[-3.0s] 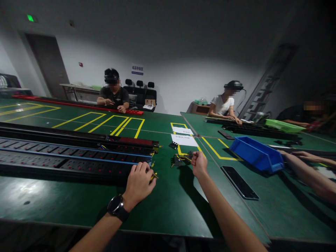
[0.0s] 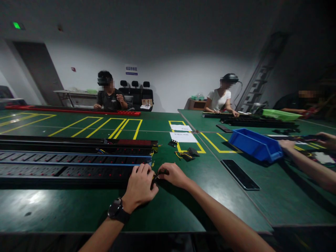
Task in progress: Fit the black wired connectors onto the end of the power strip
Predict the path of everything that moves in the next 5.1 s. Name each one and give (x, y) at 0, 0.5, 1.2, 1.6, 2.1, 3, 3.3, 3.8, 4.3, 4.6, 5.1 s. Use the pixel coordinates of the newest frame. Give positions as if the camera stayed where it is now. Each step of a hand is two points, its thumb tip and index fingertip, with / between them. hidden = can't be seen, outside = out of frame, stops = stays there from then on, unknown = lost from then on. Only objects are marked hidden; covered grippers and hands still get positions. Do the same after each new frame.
left hand: (155, 183)/(154, 178) (154, 178)/(153, 177) stops
right hand: (159, 176)/(159, 174) (159, 175)/(158, 173) (158, 175)/(158, 173) (158, 176)/(158, 173) (158, 176)/(158, 174) (159, 176)/(158, 174) (158, 176)/(158, 174) (158, 176)/(158, 173) (174, 164)/(173, 161) (182, 156)/(180, 155) (179, 157)/(179, 157)

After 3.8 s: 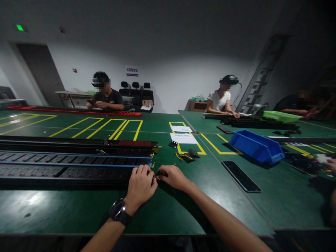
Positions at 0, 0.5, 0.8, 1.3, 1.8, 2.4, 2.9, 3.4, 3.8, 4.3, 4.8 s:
black connector block: (160, 174) (157, 179) (157, 178) (157, 178) (157, 178) (155, 180) stops
short yellow wire: (178, 157) (178, 156) (178, 155) (178, 156) (179, 155) (180, 155) (180, 154) (180, 154) (169, 156) (163, 155) (155, 157)
right hand: (159, 177)/(158, 174) (174, 166)/(174, 162) (183, 157)/(180, 156) (179, 158)/(180, 158) (184, 154)/(183, 154) (186, 157)/(185, 155) (187, 155)/(186, 156) (184, 153)/(182, 153) (173, 157)/(170, 157) (171, 157)/(171, 150) (170, 157)/(169, 155)

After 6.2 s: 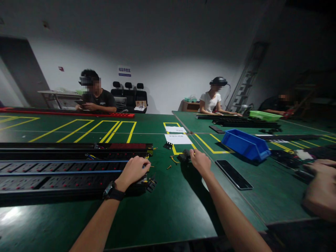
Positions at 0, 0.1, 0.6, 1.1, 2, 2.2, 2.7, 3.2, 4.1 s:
black connector block: (185, 156) (185, 156) (183, 157) (175, 154) (153, 171) (151, 171) (151, 171) (151, 172) (149, 173)
right hand: (191, 150)/(192, 156) (191, 152)/(192, 157) (183, 157)/(184, 154) (177, 155)/(177, 150) (159, 174)/(152, 166) (159, 176)/(150, 165) (160, 174)/(152, 166) (173, 162)/(170, 161) (165, 163)/(164, 163)

